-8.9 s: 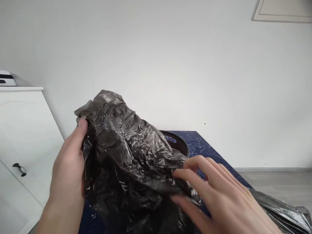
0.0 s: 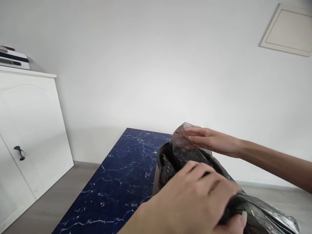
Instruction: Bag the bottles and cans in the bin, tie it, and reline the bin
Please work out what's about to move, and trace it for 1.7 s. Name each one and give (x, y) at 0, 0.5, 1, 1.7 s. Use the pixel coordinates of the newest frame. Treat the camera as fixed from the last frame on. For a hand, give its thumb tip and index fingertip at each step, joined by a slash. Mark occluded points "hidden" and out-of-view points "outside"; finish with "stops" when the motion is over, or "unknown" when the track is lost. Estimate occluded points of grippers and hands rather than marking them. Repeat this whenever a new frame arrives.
empty black bin liner: (195, 159) (199, 184) (195, 184) (189, 178)
left hand: (249, 221)/(245, 197) (188, 161)/(200, 154) (171, 157)/(182, 164) (146, 171)/(153, 176)
right hand: (186, 138)/(175, 135) (178, 139)/(175, 141) (164, 142)/(160, 141) (164, 135)/(161, 142)

